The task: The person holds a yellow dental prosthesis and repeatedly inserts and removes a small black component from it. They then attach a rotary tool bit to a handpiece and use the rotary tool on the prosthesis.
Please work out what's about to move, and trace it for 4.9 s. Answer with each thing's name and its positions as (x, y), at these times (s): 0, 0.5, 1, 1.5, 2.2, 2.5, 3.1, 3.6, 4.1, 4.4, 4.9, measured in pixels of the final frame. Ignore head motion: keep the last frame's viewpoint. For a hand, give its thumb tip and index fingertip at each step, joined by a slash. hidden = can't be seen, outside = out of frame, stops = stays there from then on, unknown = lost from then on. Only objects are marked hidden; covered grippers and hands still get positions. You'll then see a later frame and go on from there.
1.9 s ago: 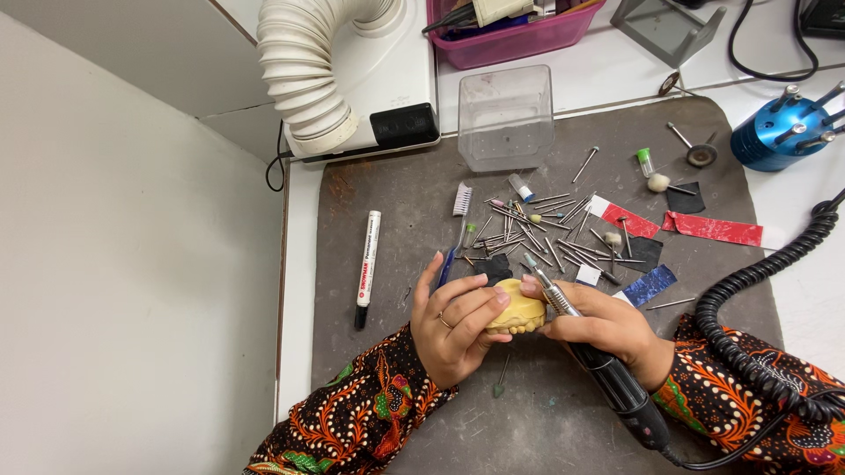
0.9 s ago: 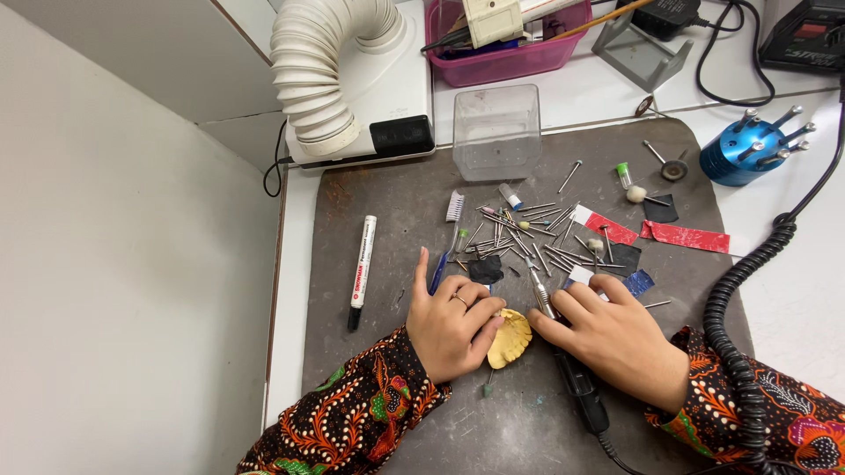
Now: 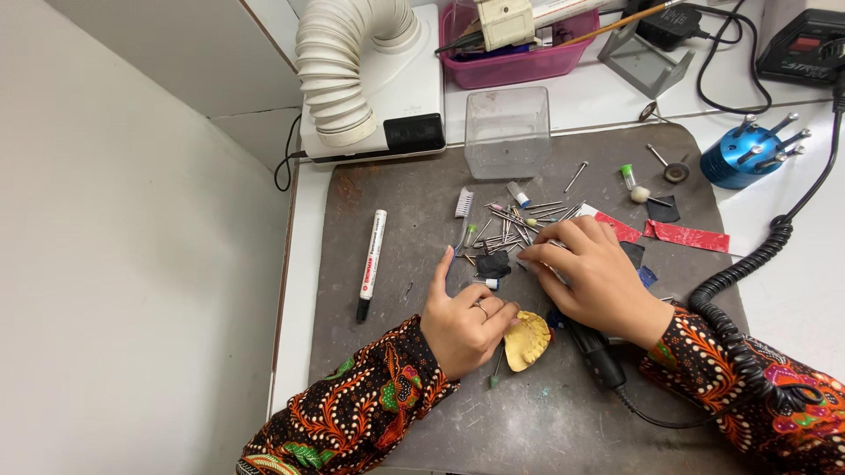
small tooth-coloured prosthesis piece: hidden hidden hidden (507, 278) (506, 287) (505, 287) (503, 285) (504, 289) (504, 296) hidden hidden
thin metal bur: hidden hidden hidden hidden hidden hidden hidden hidden (548, 292) (531, 293) (529, 295)
left hand: (514, 320)/(511, 307) (515, 322)/(510, 303) (514, 314)/(510, 299) (510, 297)/(506, 279) (508, 295)/(505, 280) (507, 294)/(504, 279) (503, 290)/(504, 276) (505, 295)/(502, 282) (508, 303)/(501, 287) (527, 327)/(528, 313) (524, 320)/(527, 304)
right hand: (537, 270)/(525, 255) (532, 321)/(531, 307) (531, 321)/(529, 311) (536, 268)/(524, 258) (529, 265)/(525, 260) (528, 269)/(523, 264) (527, 273)/(519, 264) (524, 276)/(524, 270) (547, 287)/(549, 292) (535, 288)/(533, 293) (535, 291)/(533, 296)

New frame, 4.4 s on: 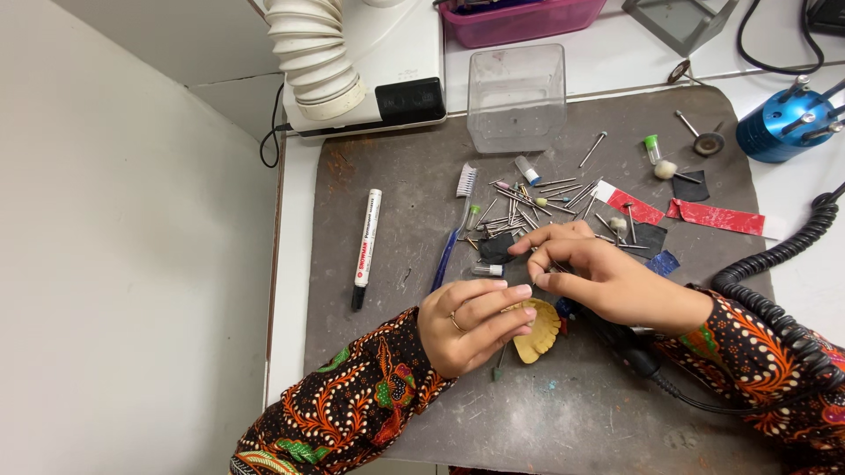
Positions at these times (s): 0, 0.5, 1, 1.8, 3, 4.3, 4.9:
thin metal bur: (535, 285) (533, 286) (531, 291) (526, 294) (523, 301) (525, 304) (522, 312)
left hand: (530, 325)/(532, 312) (527, 316)/(530, 301) (520, 311)/(523, 296) (521, 309)/(519, 292) (516, 300)/(513, 290) (517, 307)/(510, 288) (513, 311)/(510, 293)
right hand: (539, 279)/(537, 284) (539, 282)/(537, 286) (538, 287)/(535, 293) (536, 298)/(535, 286) (535, 317)/(540, 308) (530, 314)/(531, 304) (536, 322)/(529, 308)

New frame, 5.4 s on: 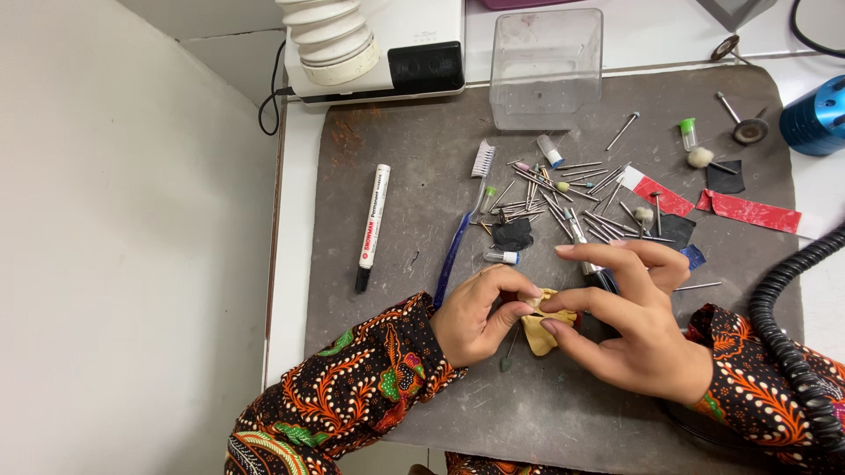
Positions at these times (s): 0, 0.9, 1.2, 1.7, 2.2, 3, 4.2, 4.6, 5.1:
small tooth-coloured prosthesis piece: (532, 302) (517, 277) (522, 284) (525, 296) stops
left hand: (528, 309)/(527, 286) (522, 283)/(515, 262) (529, 290)/(522, 276) (529, 303)/(525, 292) (526, 305)/(522, 294) (527, 304)/(525, 294) stops
right hand: (551, 323)/(551, 307) (557, 313)/(569, 316) (546, 315)/(559, 316) (546, 314)/(559, 315) (544, 314)/(555, 313) (553, 302)/(539, 283) (544, 306)/(543, 291) (555, 311)/(541, 282) (557, 299)/(539, 278)

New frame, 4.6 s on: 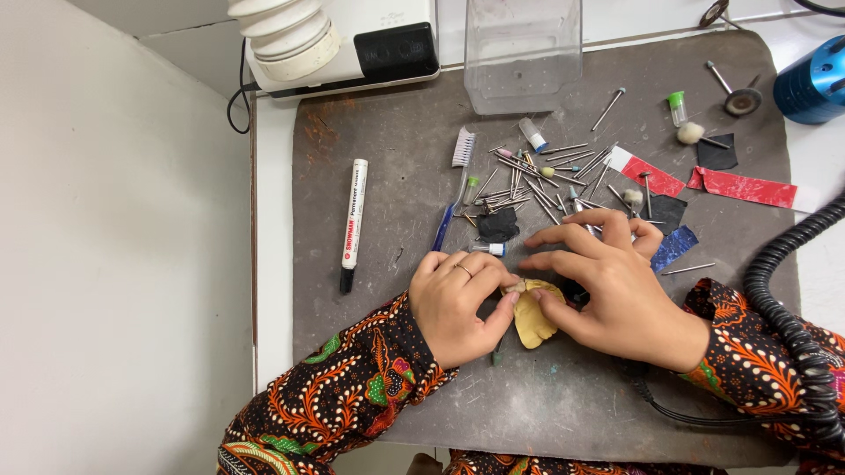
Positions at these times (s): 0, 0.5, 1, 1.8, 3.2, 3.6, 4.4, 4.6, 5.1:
yellow dental cast: (536, 314) (534, 314) (533, 316) (523, 308) (528, 330) (525, 330) (527, 326) (533, 318) (523, 307)
thin metal bur: hidden hidden hidden hidden (525, 327) (527, 324) (541, 302) (542, 293) (531, 272)
left hand: (514, 294)/(511, 286) (511, 298)/(516, 287) (505, 292)/(508, 281) (534, 333)/(518, 281) (528, 337)/(534, 296) (523, 324)/(536, 287) (525, 321)/(535, 291) (531, 320)/(534, 287) (503, 291)/(514, 267)
right hand: (542, 299)/(528, 270) (544, 287)/(524, 266) (544, 296)/(529, 258) (557, 314)/(554, 303) (549, 333)/(540, 324) (546, 328)/(537, 321) (554, 302)/(555, 297) (557, 292)/(557, 285) (547, 275)/(545, 265)

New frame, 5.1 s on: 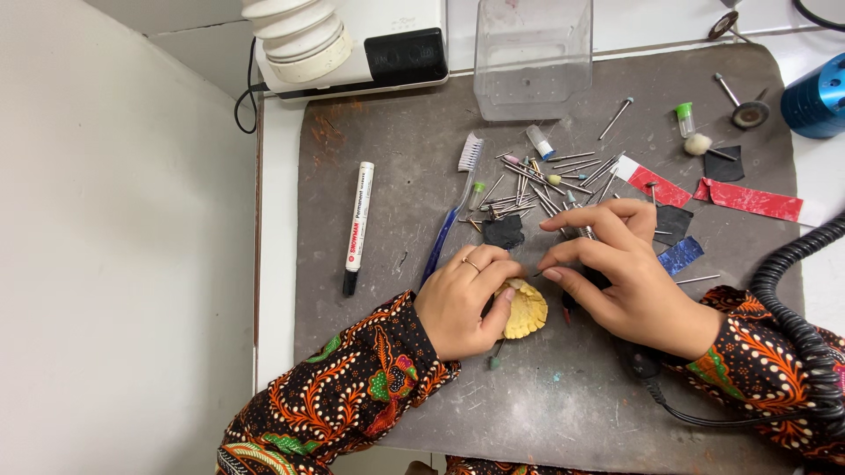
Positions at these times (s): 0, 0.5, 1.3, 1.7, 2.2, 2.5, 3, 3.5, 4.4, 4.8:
yellow dental cast: (524, 310) (524, 318) (539, 330) (539, 332) (538, 335) (537, 339) (526, 314) (522, 313) (524, 332) (515, 330)
black articulating paper piece: (503, 232) (503, 232) (503, 232) (503, 232) (503, 232) (493, 232) (529, 256) (551, 310) (541, 298) (540, 384)
left hand: (505, 294)/(516, 270) (518, 299)/(525, 280) (525, 312)/(527, 294) (527, 313)/(529, 296) (527, 315)/(528, 302) (528, 318)/(532, 304) (511, 293)/(514, 279) (508, 285)/(514, 274) (509, 277)/(510, 262) (500, 275)/(513, 256)
right hand: (549, 278)/(547, 268) (549, 283)/(544, 272) (541, 236)/(524, 221) (525, 236)/(509, 226) (531, 222)/(512, 207) (522, 235)/(498, 218) (553, 242)/(539, 232) (565, 301)/(551, 279) (561, 292)/(550, 275) (554, 379)/(538, 360)

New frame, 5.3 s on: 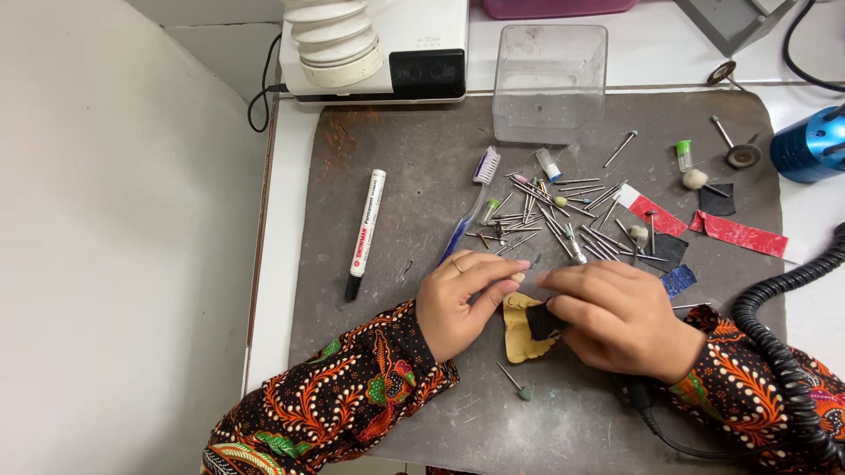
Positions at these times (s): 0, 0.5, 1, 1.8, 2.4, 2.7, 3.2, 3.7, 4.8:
yellow dental cast: (527, 330) (527, 331) (529, 332) (529, 333) (529, 333) (533, 333) (535, 331) (532, 294) (536, 311)
small tooth-coloured prosthesis piece: (518, 277) (521, 289) (519, 301) (518, 300) (518, 302) (518, 302) (518, 303) (513, 299) hidden
black articulating paper piece: (544, 321) (538, 309) (539, 307) (533, 309) (529, 312) (533, 308) (535, 311) (526, 323) (532, 342)
left hand: (516, 284)/(522, 264) (523, 296)/(523, 282) (522, 308)/(520, 293) (520, 307)/(519, 293) (516, 310)/(514, 296) (519, 311)/(509, 297) (521, 322)/(516, 287) (505, 298)/(518, 276) (529, 330)/(540, 280)
right hand: (567, 317)/(555, 298) (551, 312)/(541, 297) (551, 310)/(539, 295) (551, 311)/(537, 298) (555, 307)/(525, 284) (559, 301)/(533, 274) (574, 275)/(558, 255) (543, 330)/(537, 272) (545, 312)/(553, 288)

